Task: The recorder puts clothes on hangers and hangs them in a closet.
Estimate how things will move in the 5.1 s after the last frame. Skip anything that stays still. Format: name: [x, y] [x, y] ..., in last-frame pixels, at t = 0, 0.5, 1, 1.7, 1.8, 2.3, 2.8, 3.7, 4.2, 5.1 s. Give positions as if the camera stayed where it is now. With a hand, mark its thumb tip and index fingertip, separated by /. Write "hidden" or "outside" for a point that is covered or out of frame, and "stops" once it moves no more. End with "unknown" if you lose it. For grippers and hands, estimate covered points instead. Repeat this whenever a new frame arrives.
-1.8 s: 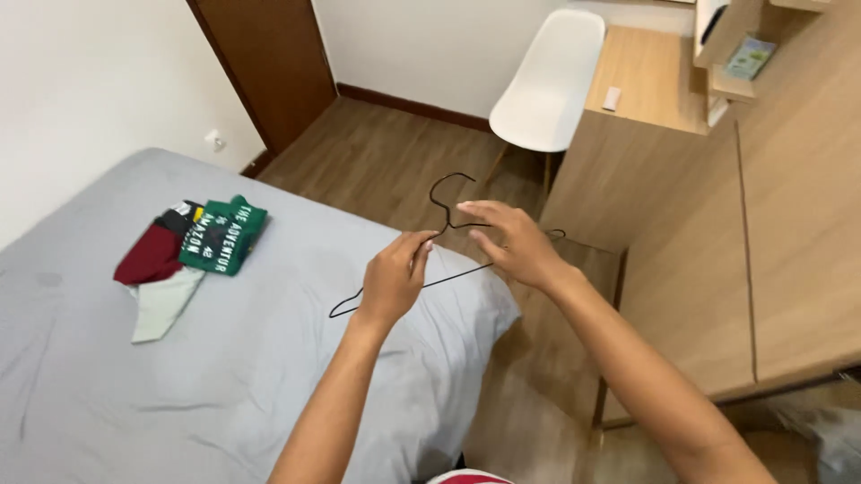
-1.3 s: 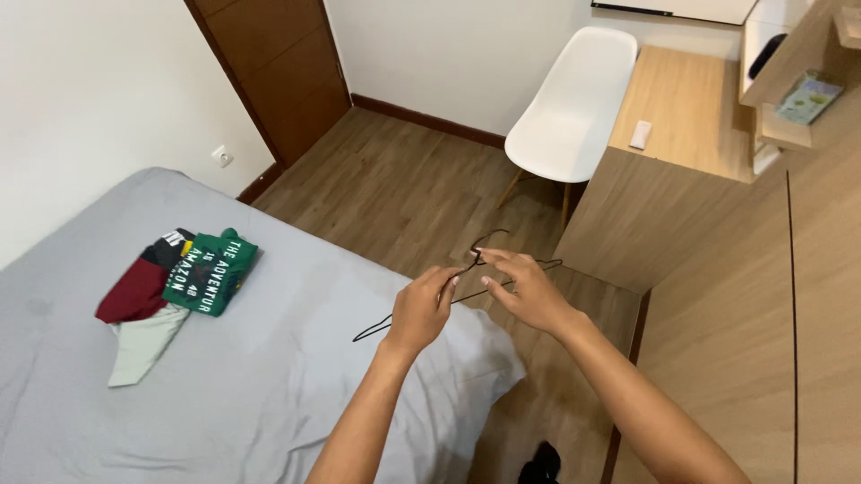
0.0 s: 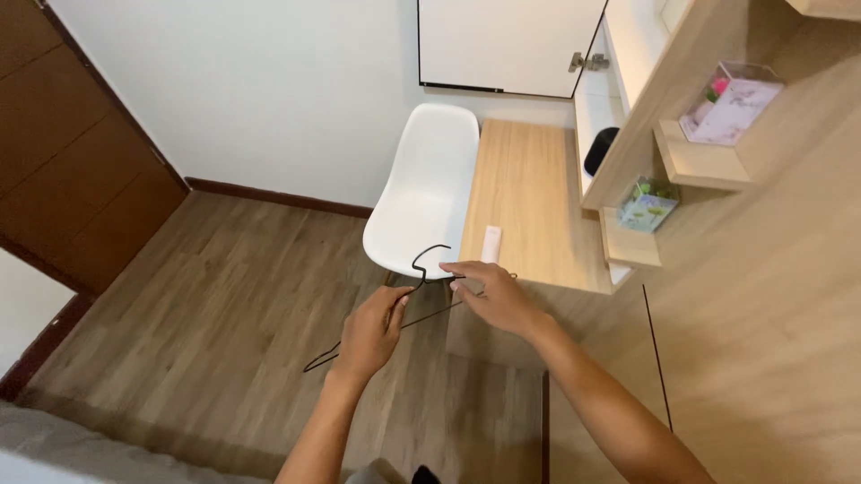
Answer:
black wire hanger: [420, 298] [358, 268] [235, 264] [114, 336] [102, 350] [95, 435] [120, 465] stops
green and white polo shirt: outside outside outside outside outside outside outside outside outside [9, 483]
left hand: [406, 301]/[409, 291] [339, 235]/[343, 230] [210, 215]/[211, 214] [58, 277]/[55, 275] [47, 291]/[43, 290] [16, 409]/outside [17, 403]/outside outside [11, 417]/outside outside
right hand: [452, 286]/[439, 265] [367, 228]/[354, 221] [238, 211]/[224, 209] [83, 252]/[62, 257] [66, 265]/[44, 270] [40, 348]/[16, 353] [4, 387]/outside outside [0, 425]/outside [21, 413]/[5, 428]

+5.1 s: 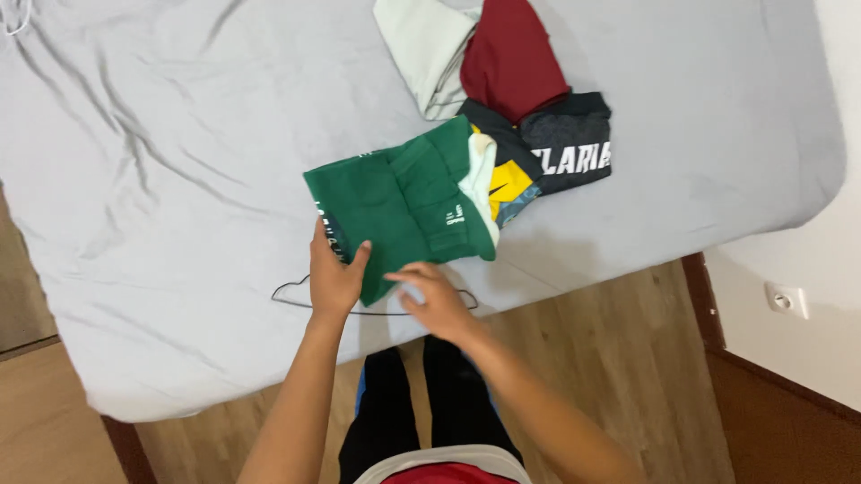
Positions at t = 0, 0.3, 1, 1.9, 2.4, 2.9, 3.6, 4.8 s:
green and white polo shirt: [401, 204] [376, 191] [377, 205] [351, 223] [332, 213] [356, 225] [315, 234] [292, 224]
left hand: [368, 241]/[326, 212] [356, 277]/[333, 242] [374, 289]/[347, 239] [268, 293]/[268, 284] [300, 309]/[295, 302] [313, 291]/[289, 280] [198, 319]/[162, 309] [267, 332]/[261, 298]
right hand: [397, 296]/[385, 278] [448, 236]/[450, 200] [454, 289]/[443, 264] [425, 280]/[410, 274] [366, 270]/[362, 235] [393, 326]/[380, 319] [342, 313]/[336, 281] [288, 225]/[292, 205]

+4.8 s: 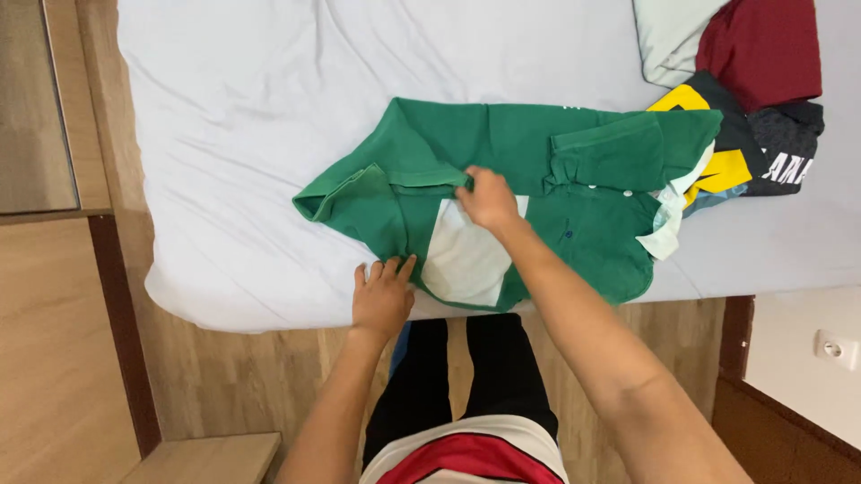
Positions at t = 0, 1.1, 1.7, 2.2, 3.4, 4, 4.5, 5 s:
green and white polo shirt: [504, 195] [506, 195] [492, 199] [483, 184] [493, 202] [504, 184] [528, 154] [515, 158]
left hand: [409, 291]/[413, 254] [389, 238]/[385, 228] [347, 272]/[337, 255] [384, 239]/[366, 198] [431, 227]/[424, 200] [490, 148]/[499, 115] [534, 111]/[529, 62] [564, 222]/[550, 189]
right hand: [460, 187]/[466, 168] [424, 290]/[411, 254] [437, 254]/[420, 229] [485, 147]/[475, 113] [485, 228]/[479, 195] [639, 168]/[633, 144] [676, 110]/[711, 60] [627, 232]/[629, 206]

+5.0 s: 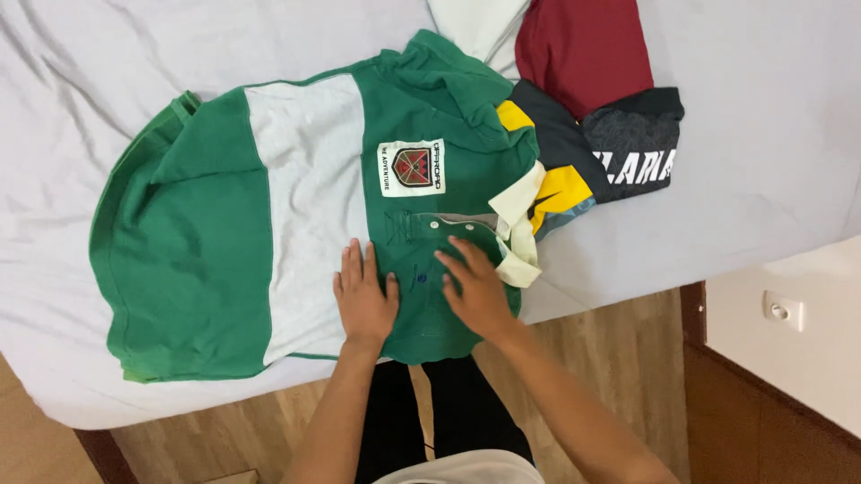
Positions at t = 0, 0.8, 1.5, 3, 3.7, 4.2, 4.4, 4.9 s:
black wire hanger: [237, 348] [237, 348] [237, 348] [409, 286] [508, 267] [566, 227] [575, 200] [443, 199]
green and white polo shirt: [316, 222] [326, 222] [294, 238] [280, 230] [298, 270] stops
left hand: [390, 275]/[367, 244] [474, 261]/[460, 244] [320, 288]/[324, 290] [398, 295]/[390, 260] [545, 290]/[533, 278] [632, 269]/[619, 261] [648, 258]/[648, 236] [486, 239]/[476, 229]
right hand: [445, 279]/[438, 253] [515, 275]/[530, 243] [401, 302]/[404, 272] [437, 273]/[436, 269] [569, 310]/[564, 301] [642, 300]/[635, 270] [657, 284]/[654, 246] [472, 255]/[468, 216]

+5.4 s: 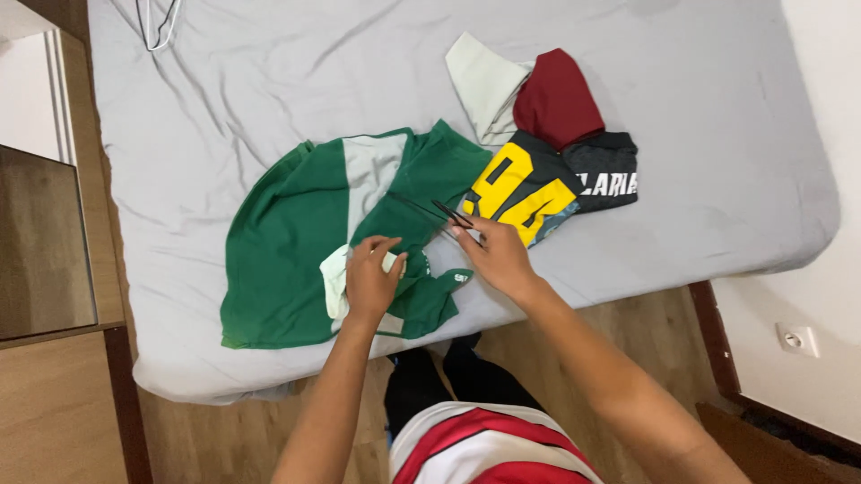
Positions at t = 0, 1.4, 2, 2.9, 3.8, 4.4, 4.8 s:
black wire hanger: [451, 226] [570, 284] [457, 295] [499, 301] [501, 320] [502, 336] [500, 337]
green and white polo shirt: [343, 242] [294, 258] [320, 290] [314, 311] [317, 310] [317, 319] [320, 310]
left hand: [404, 258]/[397, 239] [232, 144]/[227, 146] [417, 266]/[406, 274] [422, 269]/[420, 263] [383, 202]/[395, 220] [408, 264]/[383, 242] [358, 204]/[351, 211]
right hand: [452, 231]/[451, 222] [549, 218]/[534, 215] [455, 262]/[450, 260] [500, 247]/[495, 241] [493, 283]/[487, 273] [505, 291]/[506, 287] [501, 296]/[500, 291]

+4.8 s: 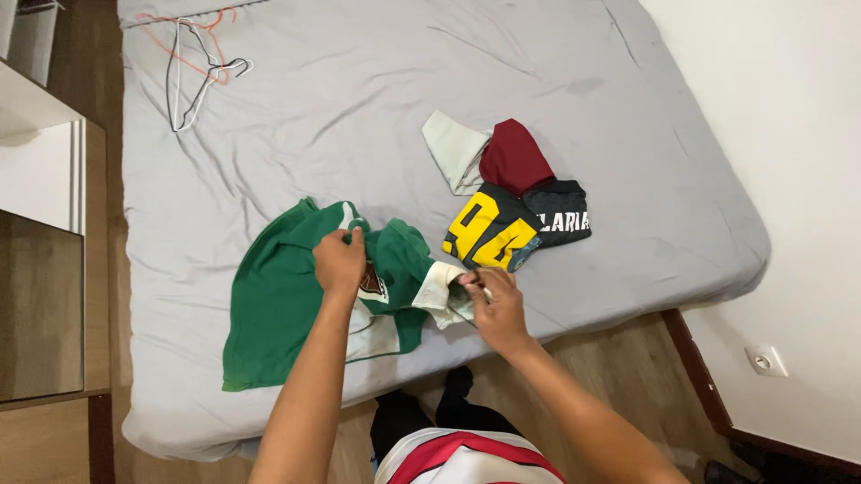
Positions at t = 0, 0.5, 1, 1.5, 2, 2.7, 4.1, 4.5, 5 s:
black wire hanger: [460, 298] [468, 290] [450, 293] [461, 269] [527, 215] [491, 267] [495, 234] [493, 227] [484, 224]
green and white polo shirt: [330, 296] [335, 295] [331, 292] [331, 287] [372, 185] [372, 251] [379, 252] [395, 254] [380, 260]
left hand: [358, 227]/[352, 236] [404, 253]/[377, 234] [433, 255]/[431, 255] [440, 239]/[440, 232] [420, 120]/[431, 91] [441, 235]/[439, 228] [458, 216]/[448, 187] [424, 192]/[413, 163] [452, 217]/[443, 189]
right hand: [466, 287]/[465, 283] [481, 270]/[481, 271] [466, 278]/[465, 277] [469, 250]/[470, 250] [573, 166]/[572, 173] [493, 249]/[496, 249] [489, 226]/[493, 228] [486, 215]/[489, 217] [483, 223]/[486, 224]

